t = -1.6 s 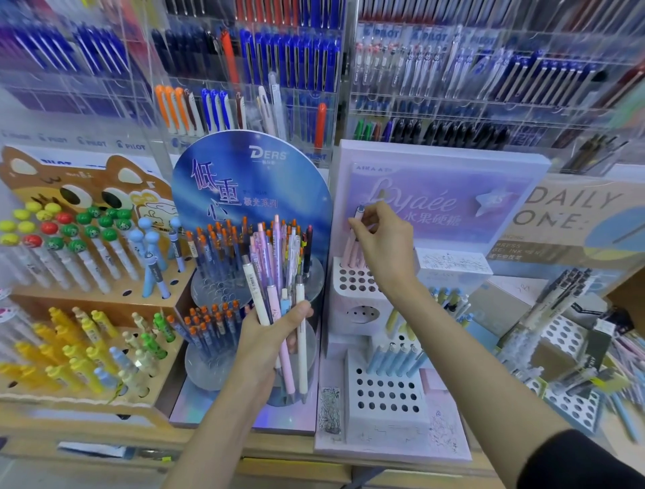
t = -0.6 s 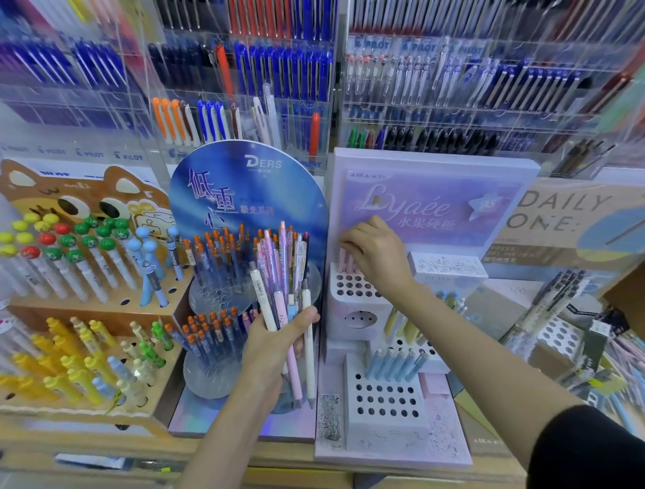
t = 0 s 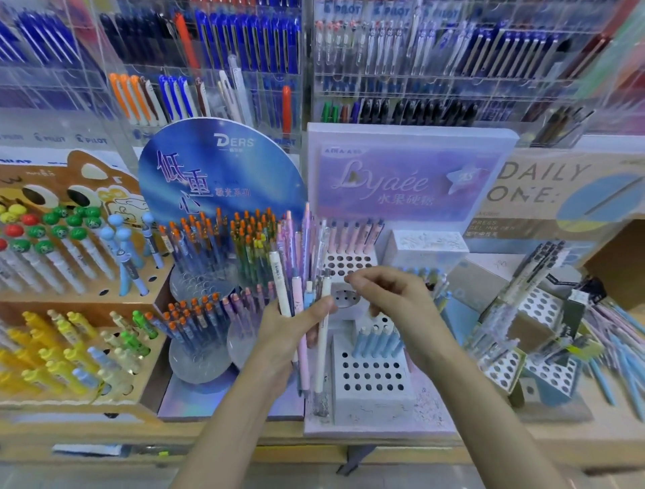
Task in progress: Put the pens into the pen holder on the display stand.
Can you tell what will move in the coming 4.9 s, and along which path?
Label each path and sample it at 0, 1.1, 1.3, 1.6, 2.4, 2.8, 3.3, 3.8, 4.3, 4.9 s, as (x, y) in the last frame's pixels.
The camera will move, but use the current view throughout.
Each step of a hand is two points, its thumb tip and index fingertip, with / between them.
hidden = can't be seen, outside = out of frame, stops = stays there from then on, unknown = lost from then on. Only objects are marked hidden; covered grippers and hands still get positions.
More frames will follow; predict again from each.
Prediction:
bunch of assorted pens: (300, 294) (386, 357) (421, 351) (465, 335) (501, 334) (501, 342) (497, 348) (444, 369) (268, 398) (195, 381)
white gel pen: (322, 338) (518, 342) (593, 305) (603, 273) (562, 257) (553, 264) (558, 268) hidden hidden hidden
purple pen: hidden hidden hidden hidden hidden hidden hidden (453, 323) (328, 286) (292, 305)
pink pen with grey top: (302, 348) (403, 403) (443, 398) (486, 378) (525, 375) (524, 384) (521, 391) (463, 423) (267, 450) (194, 428)
white gel pen: (282, 292) (374, 361) (410, 354) (452, 340) (490, 338) (488, 345) (484, 349) (428, 374) (251, 396) (179, 385)
clear gel pen: hidden hidden hidden hidden hidden hidden hidden hidden (295, 362) (216, 343)
left hand: (334, 304)/(329, 304) (412, 362)/(407, 366) (449, 358)/(446, 362) (494, 338)/(478, 346) (533, 334)/(516, 347) (536, 345)/(517, 345) (531, 351)/(514, 350) (484, 376)/(468, 381) (299, 408)/(292, 408) (222, 385)/(210, 393)
right hand: (350, 282)/(344, 284) (544, 324)/(552, 320) (639, 287)/outside (635, 256)/(636, 248) (572, 235)/(568, 230) (557, 245)/(550, 236) (561, 258)/(565, 254) (443, 305)/(435, 291) (342, 259)/(342, 249) (303, 294)/(298, 273)

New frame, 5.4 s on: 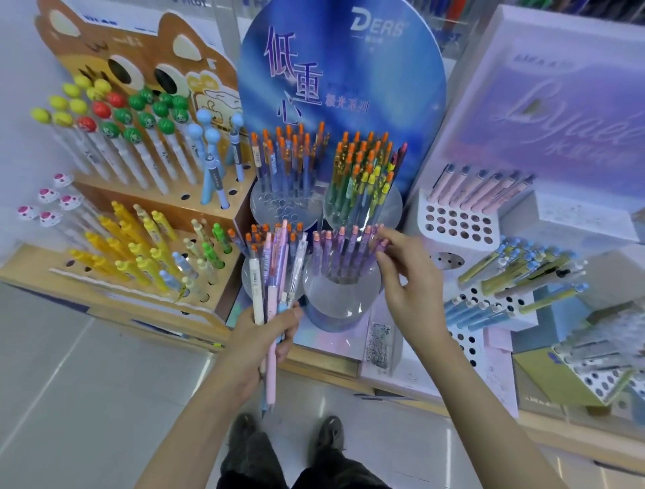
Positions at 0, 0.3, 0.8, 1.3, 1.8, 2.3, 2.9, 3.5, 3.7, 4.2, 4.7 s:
bunch of assorted pens: (273, 305) (264, 283) (263, 288) (271, 301) (256, 294) (235, 292) (227, 287) (231, 287) (231, 287) (221, 300) (227, 310)
purple pen: hidden hidden hidden (344, 238) (378, 263) (356, 259) (350, 262) (350, 264) hidden hidden hidden
purple pen: hidden hidden hidden hidden hidden hidden hidden hidden hidden (243, 254) (303, 231)
pink pen with grey top: (271, 348) (257, 328) (240, 327) (247, 334) (235, 328) (213, 326) (207, 320) (213, 320) (213, 323) (195, 331) (200, 338)
white gel pen: (257, 302) (249, 282) (251, 275) (265, 285) (248, 279) (227, 278) (219, 272) (223, 274) (224, 273) (215, 281) (229, 285)
clear gel pen: (297, 267) (292, 252) (309, 266) (316, 278) (287, 265) (268, 262) (259, 255) (263, 255) (264, 256) (255, 288) (276, 282)
left hand: (299, 311)/(295, 312) (292, 298)/(288, 297) (288, 310)/(286, 308) (299, 323)/(291, 318) (277, 305)/(276, 304) (262, 312)/(258, 306) (249, 301)/(252, 299) (253, 298)/(256, 298) (255, 300)/(256, 299) (241, 318)/(253, 315) (255, 319)/(265, 319)
right hand: (384, 252)/(379, 227) (375, 264)/(374, 243) (337, 230)/(357, 216) (376, 201)/(376, 193) (394, 244)/(395, 238) (368, 247)/(378, 240) (351, 247)/(361, 243) (357, 251)/(366, 255) (347, 253)/(363, 253) (245, 230)/(238, 230) (356, 187)/(347, 178)

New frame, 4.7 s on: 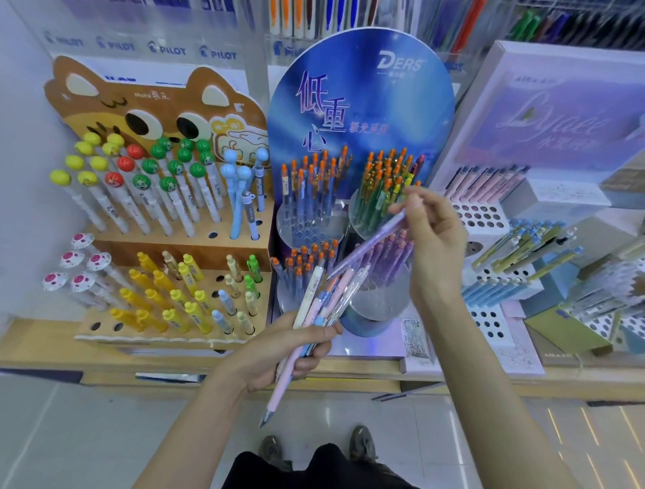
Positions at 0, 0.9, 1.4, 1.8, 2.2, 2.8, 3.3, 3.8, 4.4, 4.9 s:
bunch of assorted pens: (308, 331) (289, 326) (288, 328) (271, 348) (249, 373) (228, 376) (221, 380) (205, 375) (191, 364) (202, 352)
purple pen: (369, 244) (379, 271) (376, 273) hidden hidden hidden hidden hidden hidden hidden
blue pen with orange top: hidden hidden (288, 285) (295, 313) (346, 278) (327, 297) (301, 296) (295, 291) (278, 273) hidden
pink pen with grey top: hidden (309, 289) (307, 285) (302, 326) (288, 341) (255, 339) (246, 344) (231, 337) (215, 323) (234, 306)
pink pen with grey top: (290, 363) (278, 356) (277, 359) (256, 375) (232, 398) (212, 403) (206, 410) (190, 409) (175, 399) (188, 386)
white gel pen: (303, 308) (279, 309) (275, 311) (267, 324) (251, 350) (223, 357) (215, 365) (198, 362) (181, 350) (191, 331)
clear gel pen: (348, 295) (317, 289) (321, 289) (315, 328) (301, 342) (267, 337) (258, 343) (243, 336) (229, 320) (238, 316)
left hand: (339, 333)/(344, 332) (320, 323)/(318, 326) (313, 309)/(328, 318) (306, 338)/(314, 342) (284, 365)/(290, 375) (251, 368)/(264, 374) (242, 376)/(257, 379) (227, 369)/(243, 372) (217, 357)/(233, 358) (225, 336)/(248, 345)
right hand: (408, 198)/(401, 192) (394, 267)/(388, 257) (385, 251)/(398, 240) (291, 300)/(292, 301) (378, 253)/(374, 258) (353, 288)/(349, 286) (309, 289)/(311, 285) (297, 281)/(307, 287) (280, 252)/(277, 250) (243, 276)/(246, 284)

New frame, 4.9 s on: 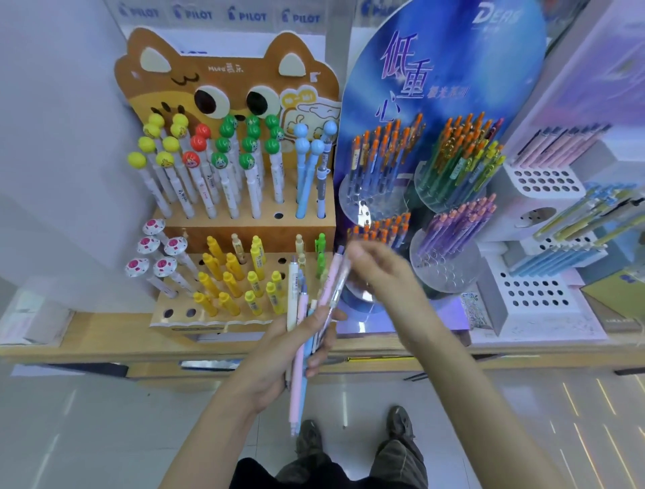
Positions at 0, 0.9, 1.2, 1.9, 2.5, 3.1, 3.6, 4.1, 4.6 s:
bunch of assorted pens: (305, 328) (504, 304) (525, 278) (541, 225) (548, 215) (554, 209) (548, 213) (561, 213) (559, 256)
pink pen with grey top: (331, 280) (570, 230) outside (570, 152) (573, 156) (576, 151) (579, 152) (610, 146) outside
pink pen with grey top: (298, 361) (500, 321) (530, 300) (545, 251) (551, 244) (557, 239) (551, 240) (565, 239) (558, 271)
white gel pen: (291, 308) (502, 276) (514, 256) (530, 205) (536, 199) (544, 193) (537, 195) (550, 194) (559, 229)
light blue pen: hidden (489, 358) (537, 339) (547, 254) (554, 237) (561, 230) (555, 233) (568, 240) (561, 267)
clear gel pen: (337, 290) (543, 271) (548, 231) (568, 179) (576, 168) (585, 160) (578, 160) (596, 156) (640, 201)
left hand: (329, 309)/(347, 318) (549, 291)/(531, 303) (559, 261)/(544, 269) (576, 210)/(565, 221) (581, 200)/(574, 211) (591, 195)/(582, 204) (584, 197)/(573, 205) (598, 195)/(592, 200) (607, 235)/(591, 242)
right hand: (343, 249)/(339, 258) (620, 197)/(606, 206) outside (581, 145)/(586, 153) (584, 144)/(593, 150) (575, 148)/(595, 136) (598, 134)/(587, 127) (633, 130)/(604, 128) (601, 186)/(596, 197)

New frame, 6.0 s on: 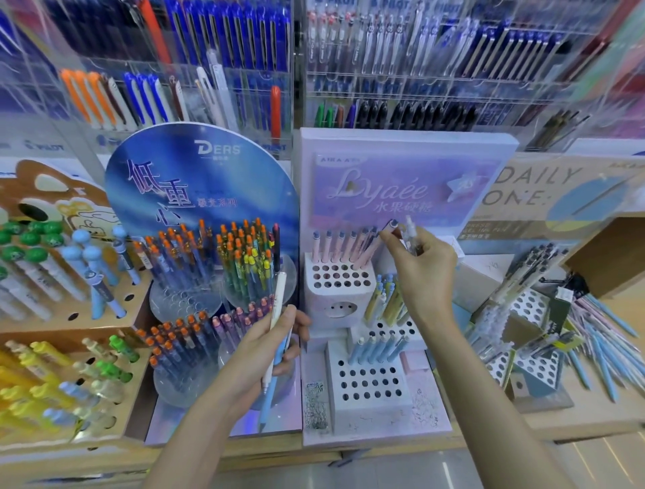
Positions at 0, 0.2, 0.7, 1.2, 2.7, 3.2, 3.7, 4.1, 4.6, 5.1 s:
pink pen with grey top: (374, 245) (371, 243) (359, 252) (359, 254) hidden hidden hidden hidden hidden hidden
white gel pen: (274, 328) (278, 326) (270, 324) (276, 327) (587, 280) (554, 278) (538, 278) (546, 268) (546, 268) hidden
light blue pen: (273, 378) (276, 375) (272, 374) (279, 378) (456, 384) (462, 374) (473, 372) (455, 404) (409, 366) (363, 354)
clear gel pen: (412, 240) (399, 222) (371, 252) (375, 251) outside (587, 267) (563, 266) (518, 357) (473, 349) (388, 360)
left hand: (295, 310)/(310, 326) (298, 310)/(313, 327) (290, 308)/(306, 323) (298, 310)/(314, 325) (486, 341)/(497, 346) (489, 335)/(487, 332) (497, 342)/(496, 334) (482, 385)/(464, 365) (374, 397)/(376, 385) (334, 436)/(341, 390)
right hand: (384, 229)/(413, 260) (376, 216)/(400, 241) (357, 251)/(371, 263) (355, 251)/(372, 267) (613, 271)/(621, 290) (559, 265)/(592, 281) (550, 265)/(557, 274) (488, 365)/(488, 366) (449, 345)/(456, 371) (378, 352)/(375, 343)

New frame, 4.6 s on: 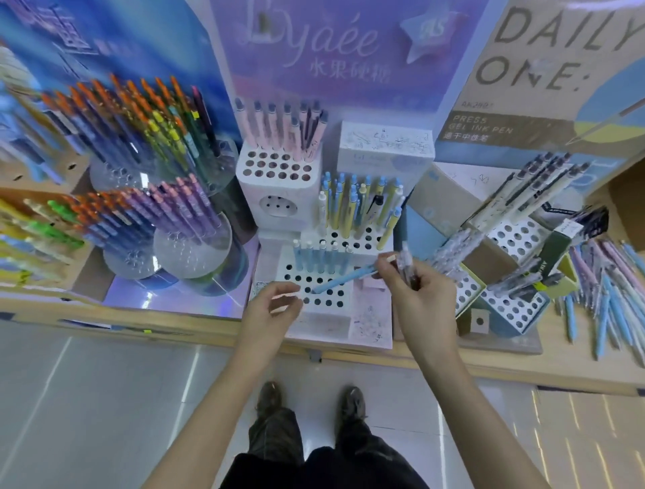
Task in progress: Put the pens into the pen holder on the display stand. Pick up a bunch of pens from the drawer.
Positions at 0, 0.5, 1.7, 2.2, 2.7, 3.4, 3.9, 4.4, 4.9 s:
light blue pen: (348, 278) (309, 261) (341, 261) (341, 261) (341, 261) (341, 261) (341, 261) hidden hidden
clear gel pen: (407, 267) (317, 267) (312, 289) (513, 304) (473, 278) (455, 278) (450, 281) hidden hidden
pile of blue, pink and purple pens: (610, 292) (610, 292) (610, 292) (610, 292) (610, 292) (610, 292) (610, 292) (610, 292) (585, 275)
left hand: (301, 301)/(303, 289) (266, 330)/(281, 291) (305, 321)/(306, 302) (417, 334)/(422, 317) (460, 318)/(421, 270) (457, 317)/(410, 276) (485, 338)/(484, 323) (600, 327)/(577, 313) (557, 319)/(541, 308)
right hand: (380, 259)/(384, 288) (309, 257)/(310, 248) (337, 257)/(318, 257) (521, 291)/(530, 287) (483, 270)/(485, 263) (459, 270)/(463, 276) (573, 317)/(565, 303) outside (613, 264)/(632, 253)

